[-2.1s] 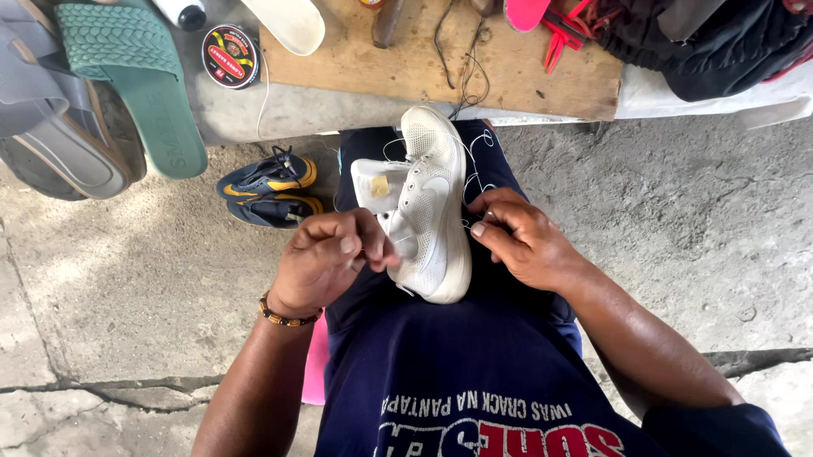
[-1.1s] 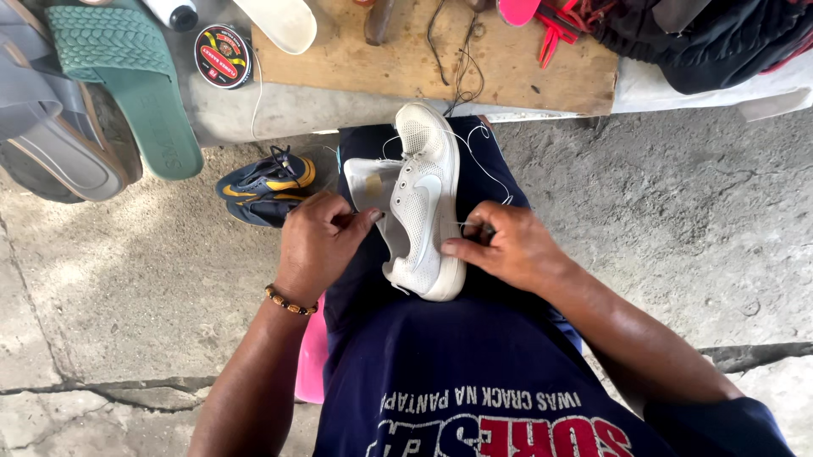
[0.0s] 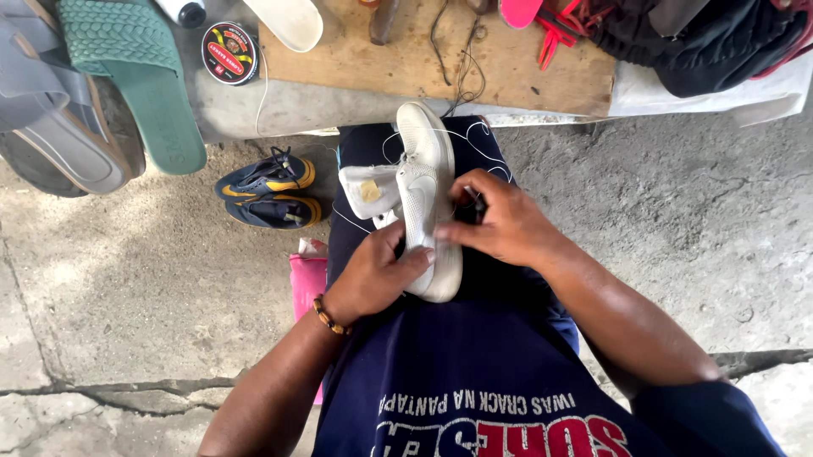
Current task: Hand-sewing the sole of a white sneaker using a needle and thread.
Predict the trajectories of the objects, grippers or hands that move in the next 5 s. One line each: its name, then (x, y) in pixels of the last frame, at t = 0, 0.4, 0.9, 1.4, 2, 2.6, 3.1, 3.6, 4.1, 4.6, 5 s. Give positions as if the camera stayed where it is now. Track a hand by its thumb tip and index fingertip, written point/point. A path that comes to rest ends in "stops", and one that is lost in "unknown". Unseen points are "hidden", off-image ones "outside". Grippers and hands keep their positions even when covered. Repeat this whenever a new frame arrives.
black-handled sewing awl: (473, 203) (487, 223) (469, 232) (468, 234) (465, 231) (453, 231) (457, 228) (462, 225) (461, 226) (477, 223) (494, 217)
left hand: (433, 252)/(435, 244) (429, 243)/(421, 238) (438, 249)/(436, 235) (435, 247)/(431, 240) (439, 247)/(432, 245) (432, 253)/(431, 245) (438, 252)/(432, 247) (385, 255)/(367, 229) (371, 242)/(382, 246) (429, 240)/(444, 222) (427, 235)/(436, 222)
right hand: (437, 241)/(456, 197) (486, 230)/(473, 203) (468, 241)/(452, 220) (471, 241)/(453, 223) (468, 232)/(454, 222) (464, 240)/(452, 235) (454, 238)/(456, 233) (462, 242)/(458, 221) (462, 237)/(460, 222) (458, 233)/(477, 221) (460, 232)/(510, 218)

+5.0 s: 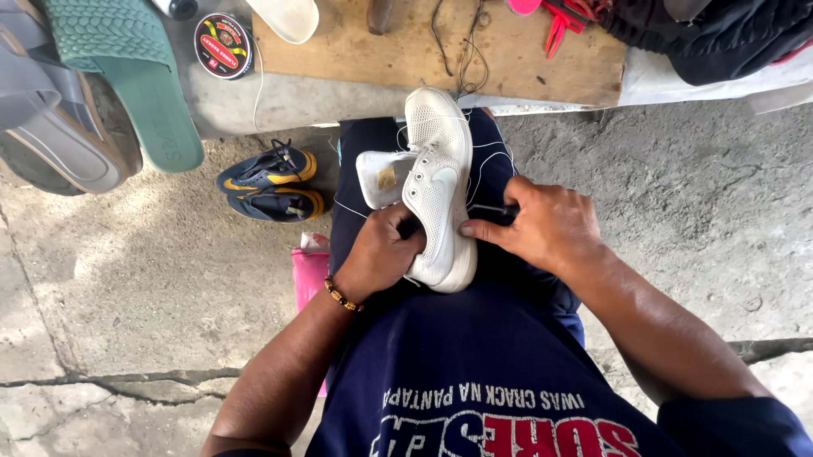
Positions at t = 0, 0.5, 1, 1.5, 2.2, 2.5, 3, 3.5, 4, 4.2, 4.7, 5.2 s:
black-handled sewing awl: (498, 209) (479, 218) (469, 215) (511, 227) (506, 205) (586, 187) (677, 182) (498, 197) (538, 181) (552, 184) (487, 222) (482, 221)
white thread: (490, 159) (491, 169) (493, 165) (484, 219) (490, 195) (524, 184) (535, 194) (477, 201) (496, 189) (498, 192) (519, 189) (515, 185)
left hand: (429, 229)/(439, 216) (394, 218)/(397, 204) (355, 210)/(356, 195) (423, 209)/(428, 191) (466, 187)/(473, 158) (490, 199)/(490, 201) (401, 171)/(404, 163) (399, 223)/(412, 198) (391, 229)/(377, 239) (372, 246)/(343, 266) (408, 224)/(397, 219) (380, 199)/(346, 221)
right hand: (463, 226)/(515, 210) (494, 222)/(477, 224) (477, 219)/(468, 205) (510, 242)/(488, 250) (476, 218)/(480, 223) (536, 207)/(535, 174) (603, 193)/(606, 155) (489, 200)/(478, 168) (519, 187)/(523, 181) (540, 172)/(543, 138) (464, 222)/(462, 214) (462, 221)/(461, 217)

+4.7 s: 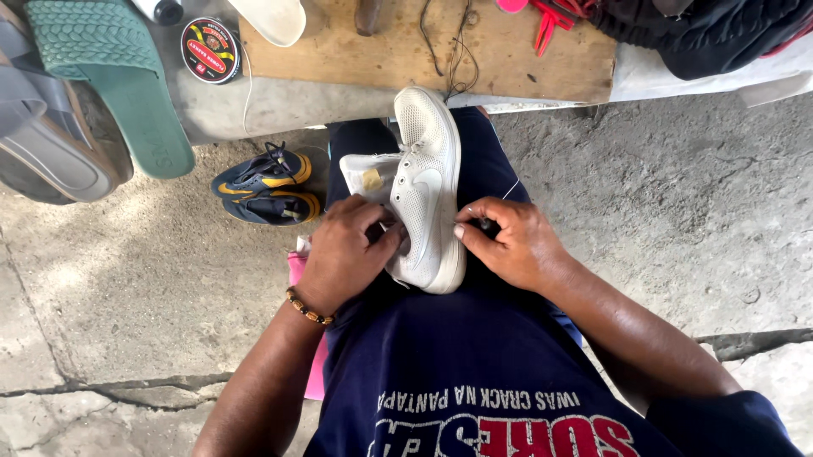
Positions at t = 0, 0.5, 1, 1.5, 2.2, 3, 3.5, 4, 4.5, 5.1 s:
black-handled sewing awl: (480, 223) (476, 223) (478, 234) (485, 224) (468, 237) (460, 232) (448, 232) (455, 228) stops
white thread: (511, 190) (506, 186) (488, 189) stops
left hand: (402, 227)/(391, 223) (373, 203)/(339, 226) (437, 244)/(432, 250) (437, 231)/(426, 245) (423, 245)/(427, 244) (425, 246)/(433, 244) (424, 251)/(433, 243) (427, 251)/(432, 248) (375, 262)/(364, 236) (394, 251)/(401, 256)
right hand: (458, 224)/(456, 216) (456, 223)/(455, 219) (461, 244)/(455, 213) (486, 232)/(472, 209) (472, 243)/(454, 226) (470, 235)/(457, 227) (463, 240)/(455, 236) (454, 242)/(444, 235) (464, 240)/(462, 222) (456, 234)/(467, 222)

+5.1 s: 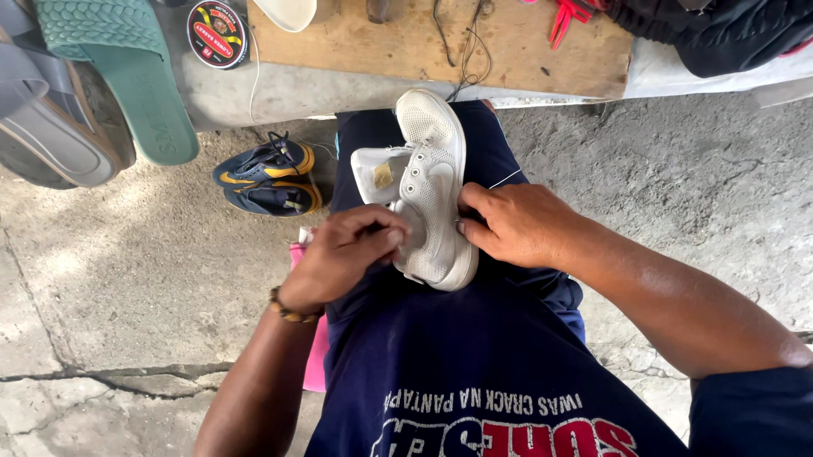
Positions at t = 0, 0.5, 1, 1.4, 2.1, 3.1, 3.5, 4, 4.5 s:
black-handled sewing awl: (465, 216) (491, 198) (478, 218) (472, 213) (541, 229) (578, 207) (526, 187) (616, 193) (558, 180)
white thread: (506, 179) (480, 196) (493, 188) (516, 175) (498, 205) (548, 165) (523, 173) (560, 187) (489, 174)
left hand: (401, 241)/(408, 246) (433, 233)/(432, 230) (375, 208)/(364, 222) (350, 201)/(336, 217) (448, 213)/(449, 186) (476, 210)/(478, 186) (496, 184)/(503, 177) (492, 205)/(491, 171) (395, 179)/(402, 176)
right hand: (463, 226)/(474, 214) (462, 229)/(510, 208) (494, 223)/(476, 220) (481, 216)/(472, 203) (539, 248)/(509, 241) (538, 220)/(540, 200) (498, 193)/(492, 178) (565, 207)/(552, 195) (538, 168)/(546, 159)

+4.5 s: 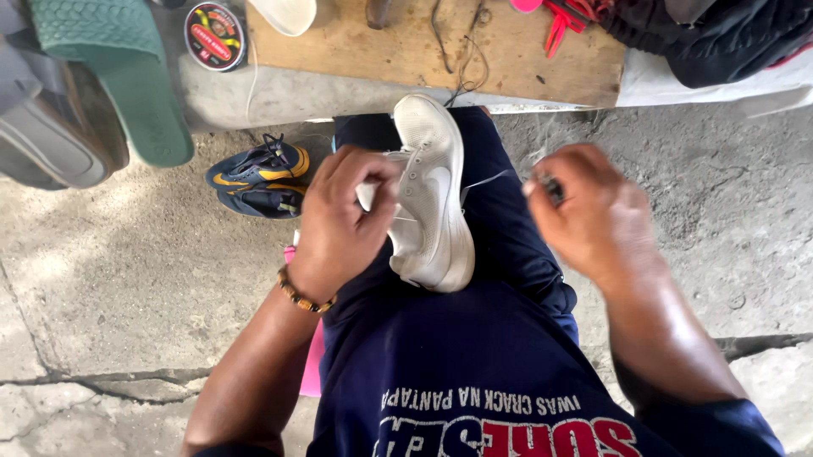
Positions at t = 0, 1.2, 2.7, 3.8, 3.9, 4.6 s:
white sneaker: (429, 193) (428, 196) (418, 194) (414, 181) stops
black-handled sewing awl: (551, 188) (485, 233) (529, 258) (471, 231) stops
white thread: (485, 182) (504, 186) (506, 213) (490, 184) stops
left hand: (393, 186)/(400, 183) (406, 242)/(418, 224) (439, 276)/(410, 288) (439, 248)/(417, 257) stops
right hand: (532, 176)/(540, 167) (454, 241)/(468, 218) (519, 264)/(532, 255) (470, 241)/(456, 220) stops

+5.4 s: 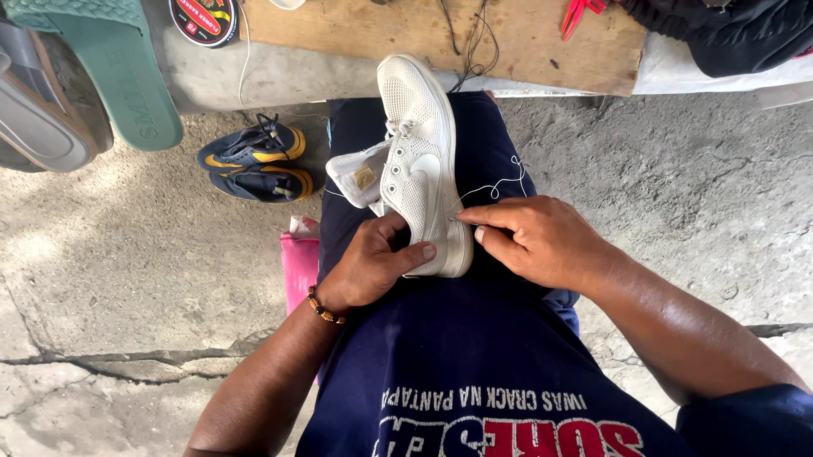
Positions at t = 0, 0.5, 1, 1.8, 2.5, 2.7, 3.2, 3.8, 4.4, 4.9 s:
white sneaker: (418, 168) (413, 167) (418, 165) (424, 169) (426, 169) (429, 169) (435, 167) (426, 166) stops
black-handled sewing awl: (470, 222) (452, 219) (456, 217) (461, 214) (486, 213) (489, 215) (497, 204) (536, 218) (480, 211) (480, 215)
white thread: (503, 182) (503, 182) (503, 182) (518, 179) (478, 189) (483, 188) (490, 187) (493, 196) (490, 190) (471, 214)
left hand: (448, 244)/(423, 249) (442, 243)/(420, 248) (449, 245)/(428, 248) (381, 242)/(397, 243) (417, 241)/(421, 238) (422, 236)/(430, 226) (432, 233)/(444, 226) (411, 224)/(409, 215) (297, 192)/(299, 186) (395, 224)/(404, 214)
right hand: (478, 228)/(456, 213) (466, 227)/(462, 224) (461, 227)/(459, 220) (467, 222)/(471, 210) (460, 224)/(493, 210) (463, 222)/(502, 213) (470, 222)/(518, 209) (538, 208)/(514, 218) (482, 220)/(475, 202) (484, 221)/(474, 207)

